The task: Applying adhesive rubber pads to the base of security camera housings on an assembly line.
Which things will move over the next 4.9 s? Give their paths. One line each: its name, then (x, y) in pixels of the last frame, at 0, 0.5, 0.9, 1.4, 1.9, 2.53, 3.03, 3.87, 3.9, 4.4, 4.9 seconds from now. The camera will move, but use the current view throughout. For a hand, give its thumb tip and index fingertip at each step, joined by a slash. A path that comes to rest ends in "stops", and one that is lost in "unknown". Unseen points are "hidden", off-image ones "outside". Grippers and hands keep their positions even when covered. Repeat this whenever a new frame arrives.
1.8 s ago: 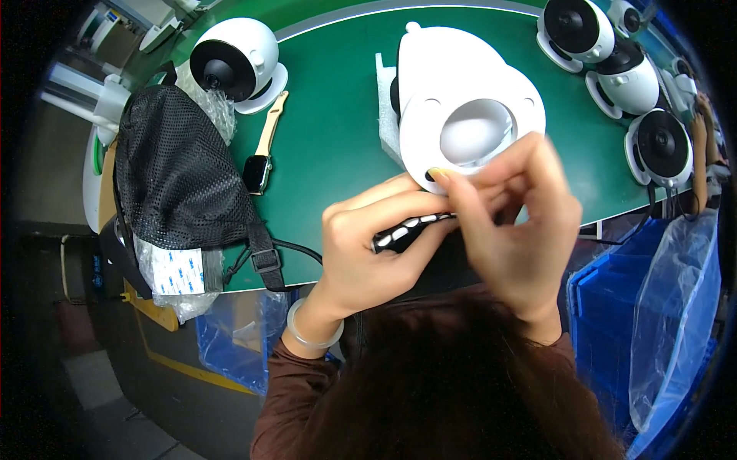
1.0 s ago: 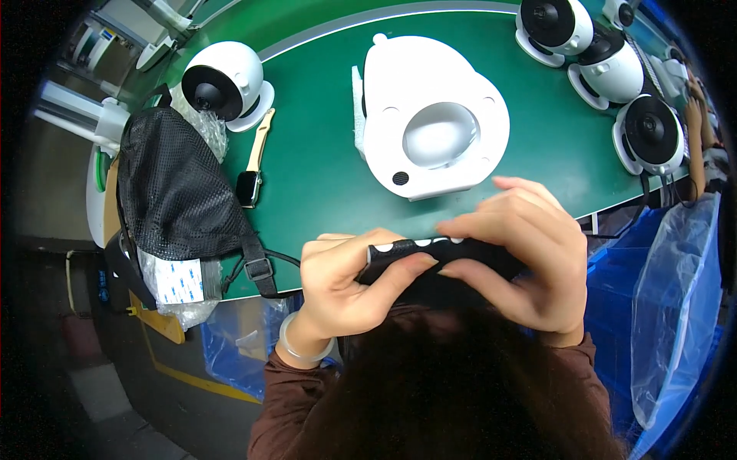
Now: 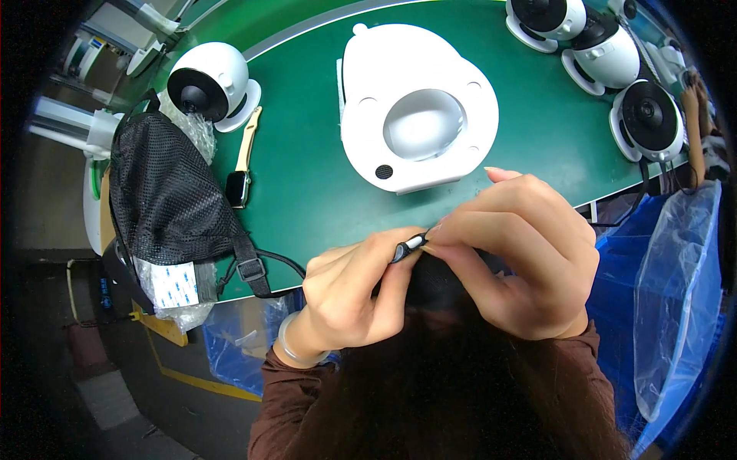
black adhesive pad sheet: (433, 276) (440, 248) (444, 240) (441, 239) (413, 276) (431, 240) (434, 235) (436, 235) (435, 235) (414, 244) (427, 232)
round black rubber pad: hidden (511, 180) (476, 158) stops
round black rubber pad: hidden hidden hidden hidden hidden (522, 118) (474, 93) (474, 97) (474, 97) (461, 91) (461, 93)
left hand: (393, 249)/(411, 225) (377, 229)/(381, 211) (396, 215)/(403, 195) (388, 218)/(396, 198) (387, 266)/(392, 253) (364, 216)/(362, 205) (388, 211)/(385, 196) (392, 212)/(392, 193) (392, 212)/(392, 193) (362, 226)/(359, 214) (372, 191)/(376, 168)
right hand: (446, 239)/(452, 229) (514, 192)/(520, 183) (489, 154)/(495, 148) (487, 153)/(504, 138) (443, 270)/(446, 241) (528, 125)/(527, 114) (492, 91)/(495, 84) (488, 96)/(496, 91) (488, 94)/(498, 89) (463, 103)/(457, 88) (449, 91)/(449, 94)

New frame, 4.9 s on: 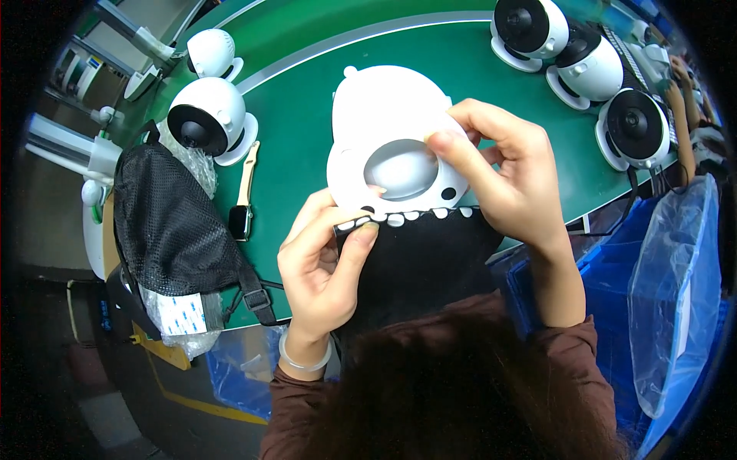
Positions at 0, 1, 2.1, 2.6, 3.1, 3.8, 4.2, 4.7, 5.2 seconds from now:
black adhesive pad sheet: (420, 262) (414, 293) (410, 246) (413, 247) (430, 245) (387, 274) stops
white security camera housing: (398, 144) (396, 146) (351, 149) (313, 164) (339, 149) outside outside outside outside
white security camera housing: (213, 54) (213, 54) (213, 54) (213, 54) (213, 54) (213, 54) (213, 54) outside outside
left hand: (368, 227)/(371, 205) (385, 276)/(387, 261) (392, 220)/(385, 199) (397, 219)/(389, 201) (393, 218)/(386, 200) (356, 270)/(359, 255) (364, 285)/(366, 270) (359, 283)/(361, 266) (357, 263)/(358, 251)
right hand: (434, 133)/(435, 133) (447, 268)/(446, 262) (406, 138)/(406, 125) (411, 139)/(410, 128) (407, 128)/(414, 93) (292, 24)/(294, 12) (360, 29)/(332, 32) (401, 20)/(410, 5) outside

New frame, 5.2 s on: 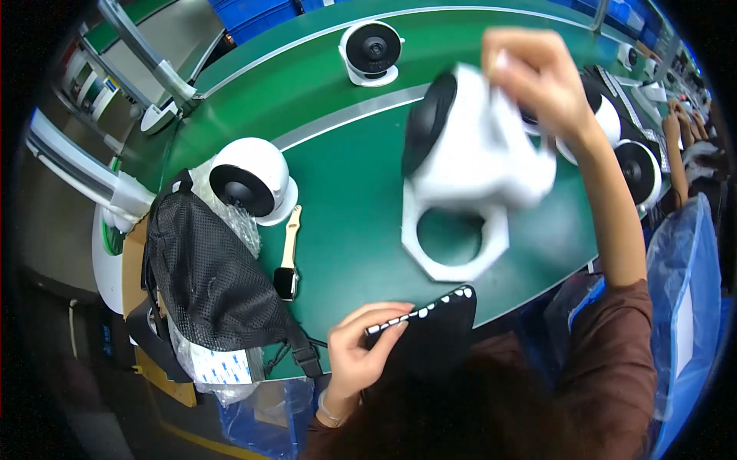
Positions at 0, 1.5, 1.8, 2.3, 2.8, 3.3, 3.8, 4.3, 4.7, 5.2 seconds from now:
black adhesive pad sheet: (432, 333) (458, 340) (457, 340) (454, 327) (460, 319) (462, 318) (462, 317) (443, 344) (452, 342) (455, 331)
white security camera housing: (474, 140) (469, 231) stops
round black rubber pad: hidden hidden hidden (461, 281) (450, 271) (451, 272) (452, 271) (437, 269) stops
left hand: (400, 324)/(402, 314) (426, 336)/(425, 328) (425, 335)/(423, 327) (428, 324)/(432, 311) (447, 304)/(450, 289) (448, 304)/(451, 289) (446, 304)/(451, 289) (416, 346)/(416, 332) (416, 339)/(414, 323) (414, 326)/(413, 315)
right hand: (475, 80)/(495, 89) (489, 312)/(491, 310) (489, 309)/(493, 310) (488, 281)/(488, 277) (476, 268)/(479, 262) (476, 268)/(477, 261) (475, 266)/(480, 263) (499, 316)/(501, 280) (496, 317)/(498, 306) (501, 309)/(504, 304)

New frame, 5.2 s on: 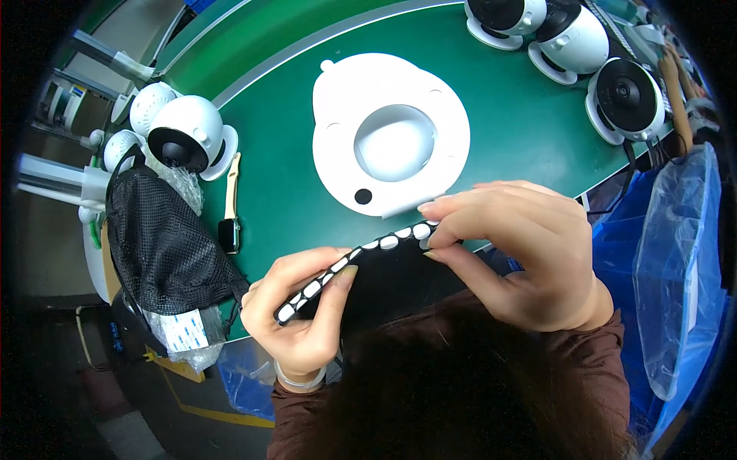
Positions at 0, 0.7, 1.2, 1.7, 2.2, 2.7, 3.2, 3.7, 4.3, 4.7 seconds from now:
black adhesive pad sheet: (391, 274) (417, 256) (415, 254) (411, 255) (381, 267) (417, 282) (403, 288) (403, 305) (400, 295) (414, 255)
round black rubber pad: hidden (457, 165) (454, 162) (443, 168) stops
left hand: (345, 268)/(336, 253) (375, 247)/(379, 221) (374, 241)/(379, 217) (369, 243)/(372, 219) (338, 281)/(333, 251) (359, 289)/(345, 279) (360, 282)/(367, 267) (382, 282)/(390, 262) (378, 274)/(380, 249) (349, 248)/(351, 231)
right hand: (457, 243)/(456, 236) (471, 161)/(476, 153) (466, 162)/(473, 154) (456, 160)/(472, 138) (475, 191)/(470, 169) (473, 264)/(477, 211) (431, 263)/(421, 249) (410, 276)/(409, 272) (413, 267)/(411, 260) (481, 111)/(483, 106)

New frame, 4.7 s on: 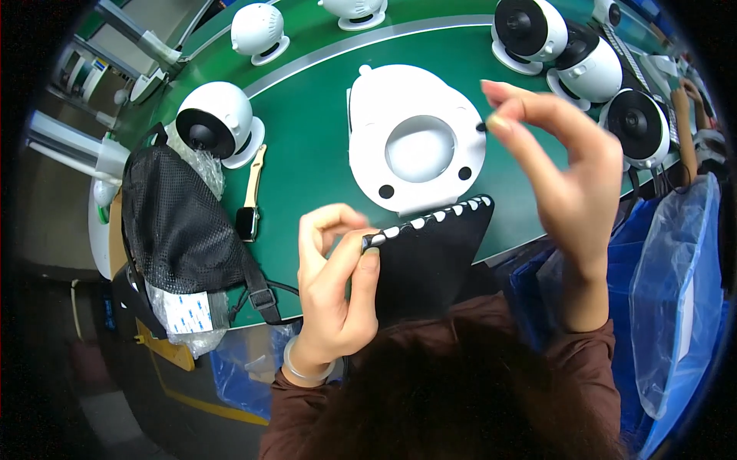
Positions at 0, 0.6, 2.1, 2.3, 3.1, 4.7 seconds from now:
black adhesive pad sheet: (428, 259) (432, 254) (407, 288) (380, 263) (422, 245) (390, 259)
white security camera housing: (416, 138) (412, 139) (409, 141) (409, 141) (399, 130) (243, 22)
round black rubber pad: (481, 127) (456, 121) (455, 121) (455, 121) (455, 121) hidden
round black rubber pad: hidden hidden hidden (396, 280) (378, 140) hidden
left hand: (369, 248)/(371, 233) (379, 237)/(388, 217) (365, 266)/(373, 258) (346, 242)/(354, 244) (376, 217)/(382, 205) (342, 268)/(357, 256)
right hand: (500, 132)/(501, 128) (468, 116)/(475, 112) (430, 257)/(425, 246) (432, 254)/(429, 254) (398, 128)/(409, 121) (271, 34)/(264, 32)

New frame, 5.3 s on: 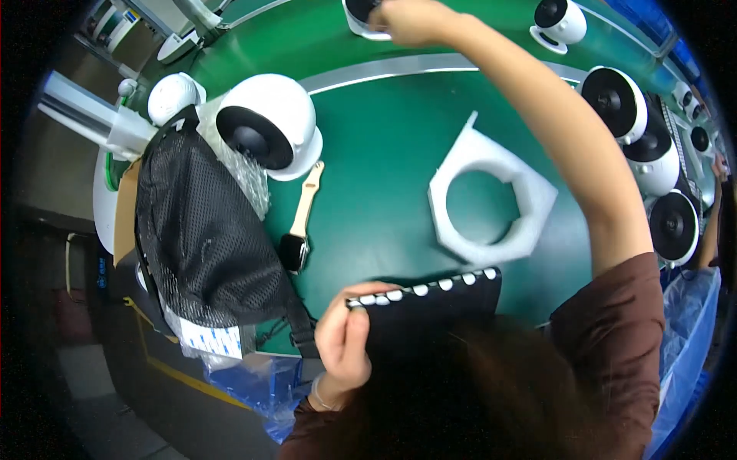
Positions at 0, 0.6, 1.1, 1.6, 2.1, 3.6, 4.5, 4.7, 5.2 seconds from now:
black adhesive pad sheet: (428, 313) (444, 363) (472, 364) (465, 360) (454, 347) (420, 336) (475, 356) (473, 353) (483, 324)
white security camera housing: (368, 17) (432, 23) (432, 23) (432, 23) (432, 23) (432, 23) hidden hidden hidden
white security camera housing: (175, 97) (175, 97) (175, 97) (175, 97) (175, 97) (472, 115) (508, 227) (508, 227) (508, 220)
left hand: (354, 311)/(378, 291) (419, 339)/(424, 328) (444, 340)/(445, 329) (421, 341)/(421, 333) (398, 328)/(393, 316) (381, 324)/(376, 315) (450, 334)/(454, 322) (452, 331)/(452, 318) (460, 299)/(472, 284)
right hand: (394, 40)/(379, 38) (457, 355)/(459, 336) (500, 340)/(514, 329) (523, 331)/(531, 307) (523, 318)/(523, 297) (446, 58)/(467, 52) (493, 335)/(503, 333) (492, 332)/(500, 334) (504, 261)/(507, 251)

